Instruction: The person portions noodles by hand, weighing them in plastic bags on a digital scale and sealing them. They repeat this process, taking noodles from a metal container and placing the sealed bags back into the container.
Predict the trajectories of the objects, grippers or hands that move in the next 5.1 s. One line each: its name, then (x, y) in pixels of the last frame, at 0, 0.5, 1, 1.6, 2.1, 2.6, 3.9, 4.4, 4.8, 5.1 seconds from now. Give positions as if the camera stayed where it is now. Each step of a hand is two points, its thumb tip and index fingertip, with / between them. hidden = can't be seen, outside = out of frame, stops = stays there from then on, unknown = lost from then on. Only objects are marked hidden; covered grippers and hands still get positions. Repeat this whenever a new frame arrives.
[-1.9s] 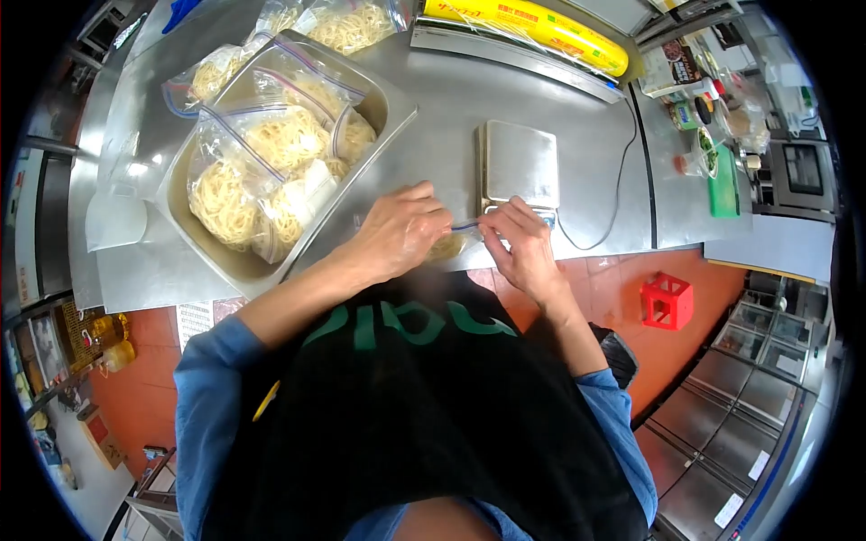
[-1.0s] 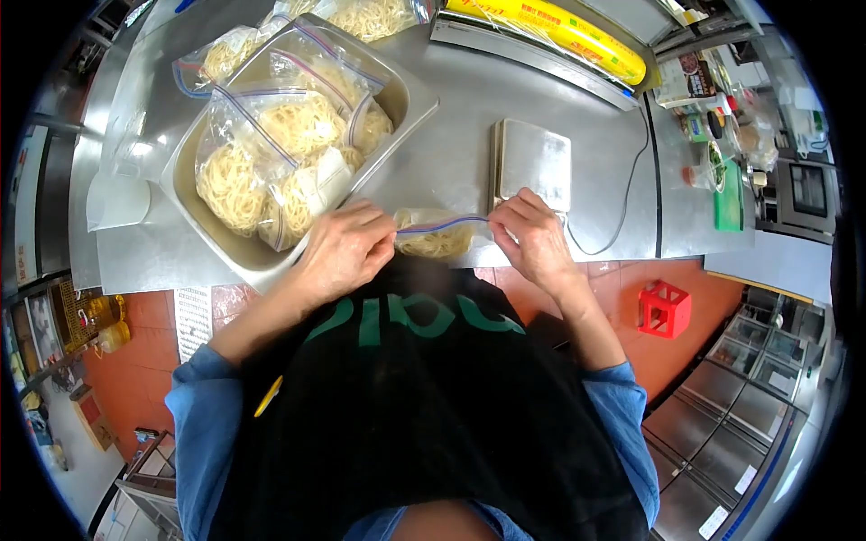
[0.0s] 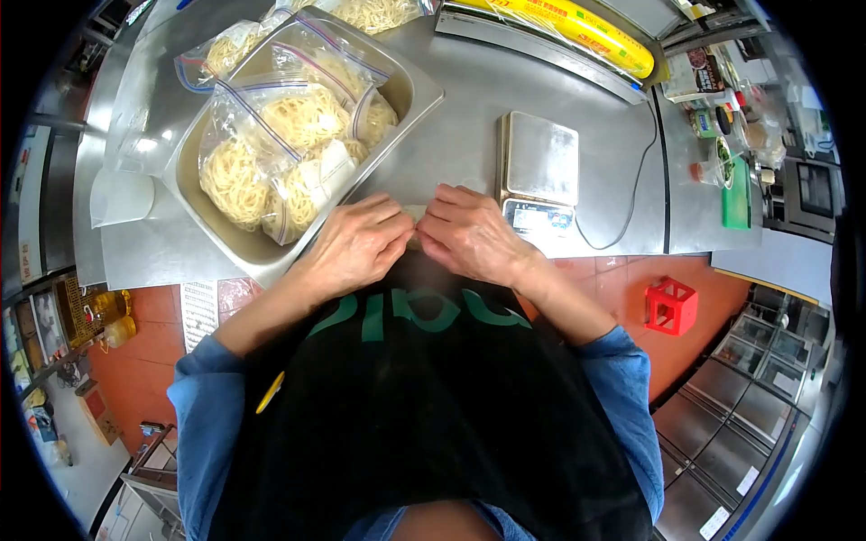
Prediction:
zip bag of noodles: (415, 225) (435, 234) (438, 231) (465, 236) (389, 217) (399, 211) hidden (367, 40) (319, 59) (332, 65)
left hand: (402, 235)/(397, 233) (401, 235)/(395, 235) (391, 227)/(386, 226) (455, 225)/(454, 221) (476, 230)/(474, 229) (497, 240)/(486, 238) (474, 233)/(472, 223) (211, 36)/(212, 22) (216, 110)/(212, 94) (203, 74)/(181, 110)
right hand: (426, 237)/(432, 232) (470, 234)/(472, 229) (501, 223)/(501, 217) (509, 226)/(513, 224) (506, 233)/(511, 233) (510, 239)/(513, 241) (492, 235)/(516, 231) outside (289, 158)/(262, 96) (301, 167)/(269, 88)

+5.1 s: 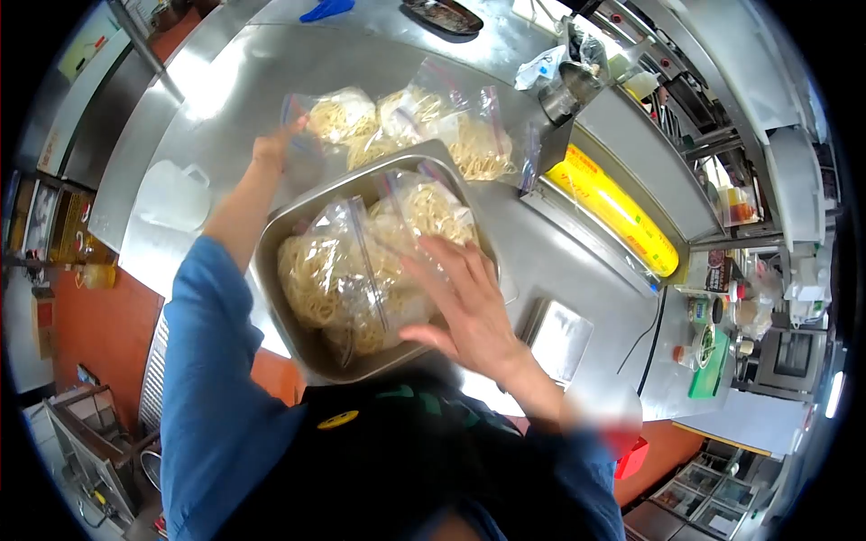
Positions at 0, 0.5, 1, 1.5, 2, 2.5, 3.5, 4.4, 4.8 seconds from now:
zip bag of noodles: (336, 116) (336, 82) (399, 297) (374, 331) (400, 380) (463, 378) (455, 379) (402, 369) (406, 365)
left hand: (302, 122)/(265, 144) (351, 40)/(355, 44) (386, 350)/(372, 337) (338, 357)/(327, 339) (361, 400)/(366, 372) (443, 437)/(452, 418) (425, 398)/(428, 389) (472, 403)/(462, 401) (488, 402)/(479, 397)
right hand: (403, 334)/(405, 257) (505, 347)/(522, 317) (407, 347)/(408, 323) (421, 367)/(420, 358) (457, 440)/(449, 429) (544, 386)/(538, 381) (515, 393)/(515, 390) (494, 403)/(496, 403) (498, 399)/(500, 400)

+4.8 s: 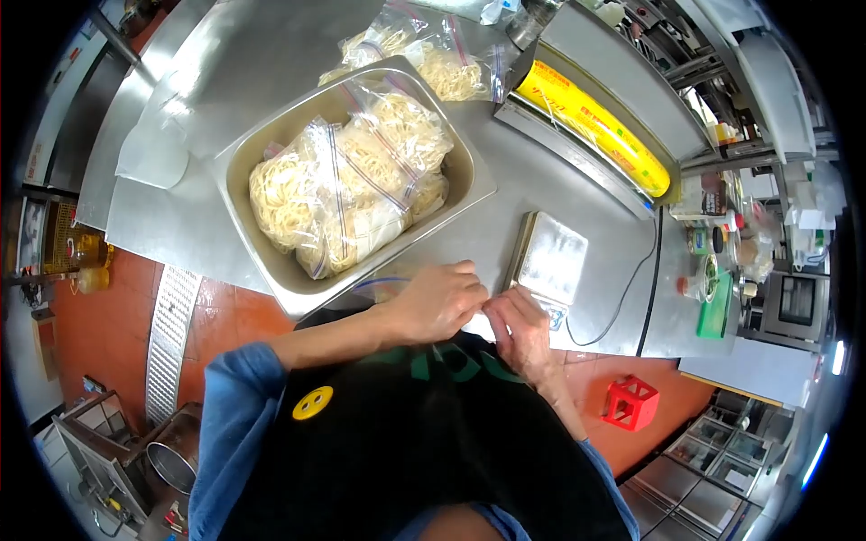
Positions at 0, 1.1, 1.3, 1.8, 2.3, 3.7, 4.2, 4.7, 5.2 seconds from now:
zip bag of noodles: (387, 285) (446, 298) (446, 299) (439, 299) (429, 292) (414, 297) (418, 297) (421, 297) (416, 292)
left hand: (478, 311)/(467, 307) (431, 296)/(425, 294) (429, 292)/(424, 289) (418, 296)/(416, 294) (396, 297)/(397, 289) (383, 302)/(384, 297) (387, 279)/(384, 281) (409, 282)/(407, 275) (399, 279)/(393, 279)
right hand: (491, 310)/(492, 310) (483, 296)/(484, 294) (471, 293)/(471, 292) (464, 292)/(465, 293) (464, 292)/(466, 292) (429, 295)/(433, 291) (398, 293)/(403, 287) (435, 307)/(438, 294) (458, 321)/(453, 311)

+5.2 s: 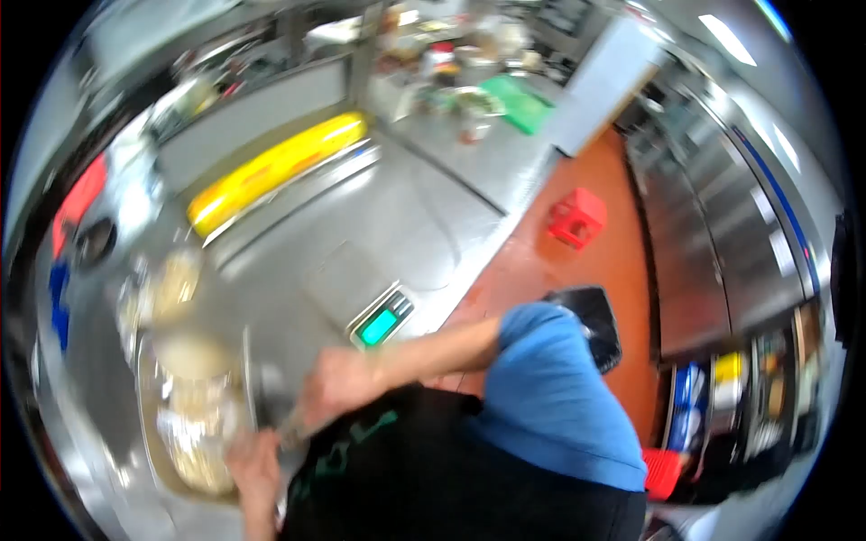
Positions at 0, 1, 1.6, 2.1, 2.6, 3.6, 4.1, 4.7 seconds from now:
zip bag of noodles: (291, 429) (176, 381) stops
zip bag of noodles: (177, 277) (174, 282) (162, 281) (295, 365) (298, 400) (323, 402) stops
left hand: (273, 437)/(272, 441) (160, 467)/(137, 446) (202, 439)/(184, 418) (281, 364)/(263, 335) (274, 395)/(277, 399) (311, 398)/(309, 395) (308, 402)/(305, 399) (314, 398)/(312, 398)
right hand: (326, 412)/(318, 411) (191, 274)/(208, 252) (180, 245)/(185, 243) (290, 303)/(297, 295) (330, 345)/(334, 346) (350, 371)/(344, 367) (340, 384)/(338, 381) (337, 393)/(337, 385)

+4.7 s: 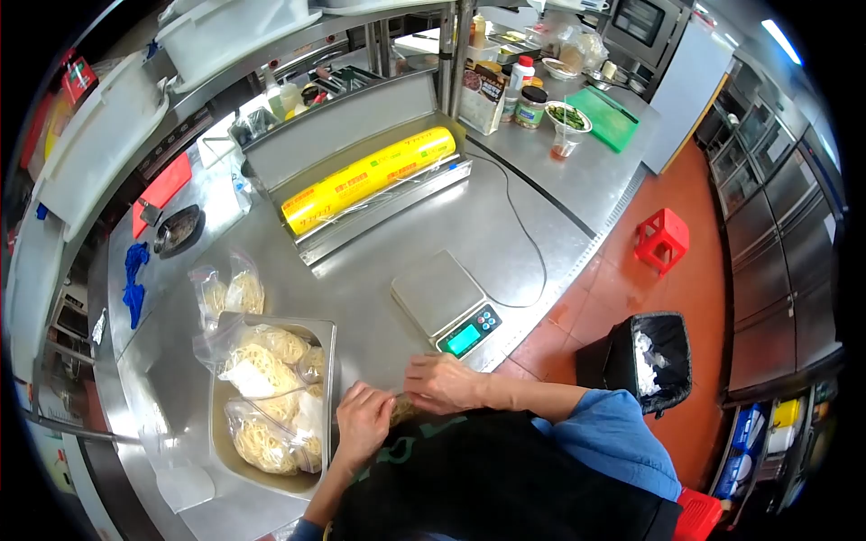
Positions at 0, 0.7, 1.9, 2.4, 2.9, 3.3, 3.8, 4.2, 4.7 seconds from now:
zip bag of noodles: (402, 407) (394, 412) (388, 413) (384, 415) (376, 425) (372, 427) (378, 418) (390, 412) (396, 412)
left hand: (391, 400)/(389, 399) (383, 409)/(381, 408) (368, 416)/(365, 417) (369, 419)/(364, 420) (368, 419)/(364, 421) (365, 418)/(361, 419) (359, 415)/(357, 416) (357, 415)/(356, 415) (374, 412)/(373, 406)
right hand: (415, 398)/(417, 390) (409, 406)/(410, 398) (403, 405)/(405, 398) (397, 409)/(398, 401) (388, 422)/(384, 412) (380, 422)/(379, 413) (389, 416)/(386, 408) (407, 405)/(398, 397) (416, 399)/(404, 392)

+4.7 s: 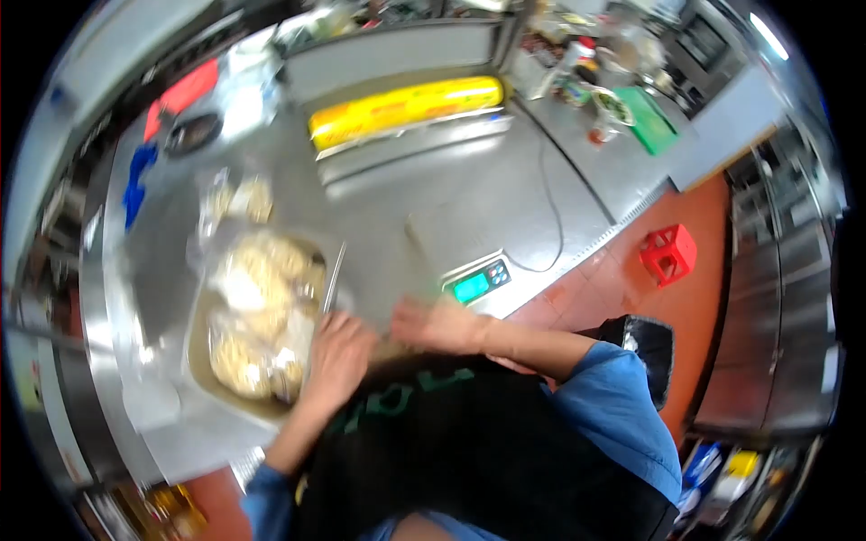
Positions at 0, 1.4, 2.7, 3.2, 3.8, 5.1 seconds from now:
zip bag of noodles: (387, 350) (250, 364) stops
zip bag of noodles: (252, 197) (263, 198) (384, 333) (402, 342) stops
left hand: (369, 344)/(369, 337) (197, 384)/(184, 382) (368, 350)/(363, 340) (392, 339)/(387, 335) (389, 341)/(384, 338) (387, 347)/(384, 344)
right hand: (415, 338)/(404, 328) (270, 192)/(284, 194) (426, 325)/(425, 321) (410, 334)/(407, 331) (411, 332)/(406, 330) (406, 338)/(398, 339)

